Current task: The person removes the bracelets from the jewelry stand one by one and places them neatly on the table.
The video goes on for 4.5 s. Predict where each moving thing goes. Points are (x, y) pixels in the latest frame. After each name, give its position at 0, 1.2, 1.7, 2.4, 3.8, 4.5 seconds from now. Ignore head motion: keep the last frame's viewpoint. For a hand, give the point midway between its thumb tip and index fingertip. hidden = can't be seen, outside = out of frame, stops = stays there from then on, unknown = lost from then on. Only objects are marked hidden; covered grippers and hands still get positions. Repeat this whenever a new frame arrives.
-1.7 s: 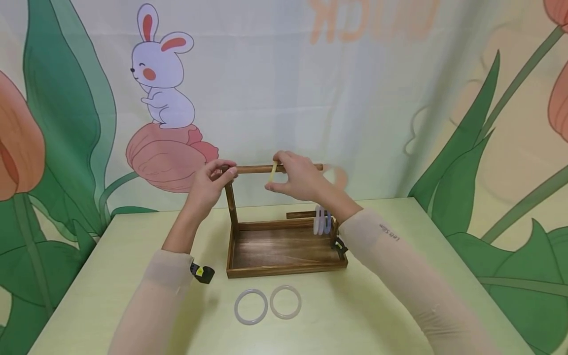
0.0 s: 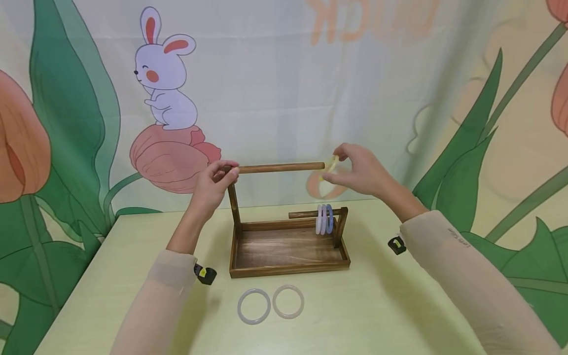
yellow bangle: (332, 166) (329, 231) (322, 268) (323, 288) (321, 293) (321, 294)
right hand: (325, 169) (328, 228) (322, 261) (322, 277) (319, 285) (320, 287)

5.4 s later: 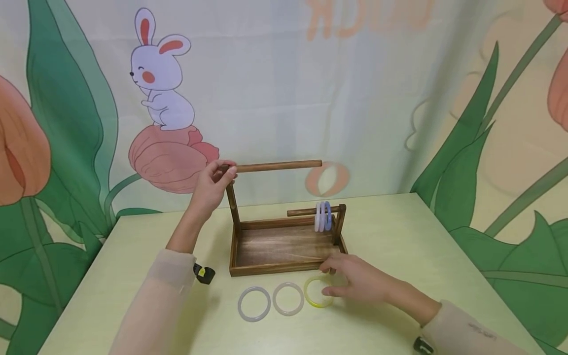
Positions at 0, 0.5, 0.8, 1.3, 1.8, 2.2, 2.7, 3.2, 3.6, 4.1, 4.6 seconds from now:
left hand: (240, 168) (238, 166) (226, 161) (282, 195) (314, 208) (320, 209) (319, 212) (320, 214) (320, 214) stops
right hand: (318, 273) (323, 239) (336, 216) (340, 204) (336, 199) (333, 202) stops

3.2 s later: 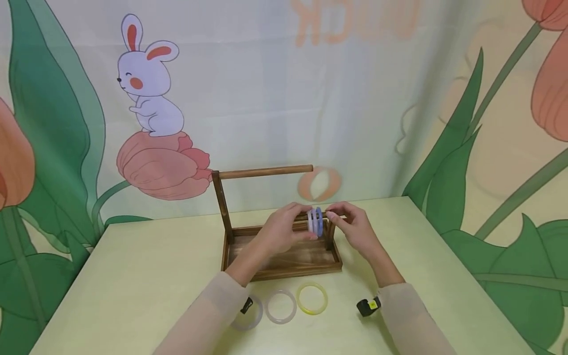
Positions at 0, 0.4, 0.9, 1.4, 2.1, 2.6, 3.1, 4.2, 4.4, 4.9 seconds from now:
translucent white bangle: (310, 223) (310, 222) (309, 223) (304, 223) (281, 228) (263, 231) (254, 251) (258, 299) (259, 315) (257, 339)
left hand: (312, 218) (312, 219) (311, 219) (307, 219) (286, 221) (268, 225) (259, 244) (262, 287) (263, 301) (263, 322)

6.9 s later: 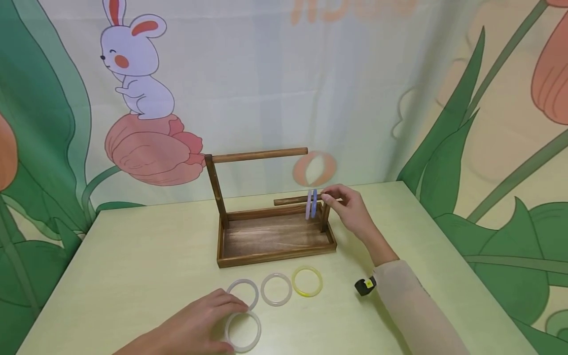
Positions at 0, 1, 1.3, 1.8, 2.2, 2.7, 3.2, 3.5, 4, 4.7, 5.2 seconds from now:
left hand: (247, 318) (246, 320) (246, 319) (258, 295) (280, 261) (300, 213) (310, 201) stops

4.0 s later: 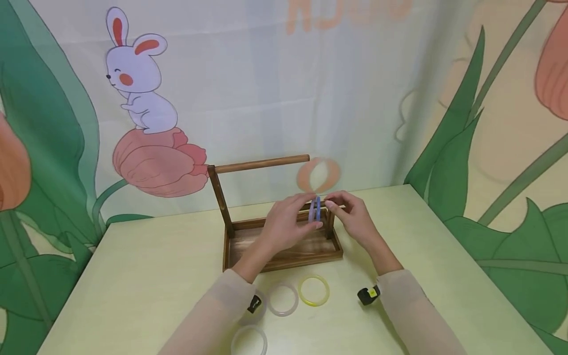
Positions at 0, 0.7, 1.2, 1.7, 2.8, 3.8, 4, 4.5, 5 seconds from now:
pale lavender bangle: (312, 211) (313, 210) (313, 211) (313, 211) (314, 211) (295, 209) (287, 211) (271, 220) (270, 249)
left hand: (316, 206) (315, 207) (316, 208) (316, 207) (314, 209) (299, 205) (290, 207) (274, 217) (272, 242)

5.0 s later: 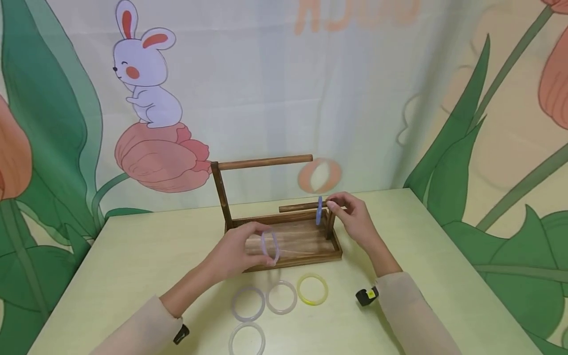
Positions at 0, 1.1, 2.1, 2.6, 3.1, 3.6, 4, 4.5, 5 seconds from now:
pale lavender bangle: (271, 248) (292, 334) (281, 335) stops
left hand: (273, 240) (294, 320) (281, 323) (282, 324) (283, 322) (284, 322) (284, 320) (285, 318) (302, 279)

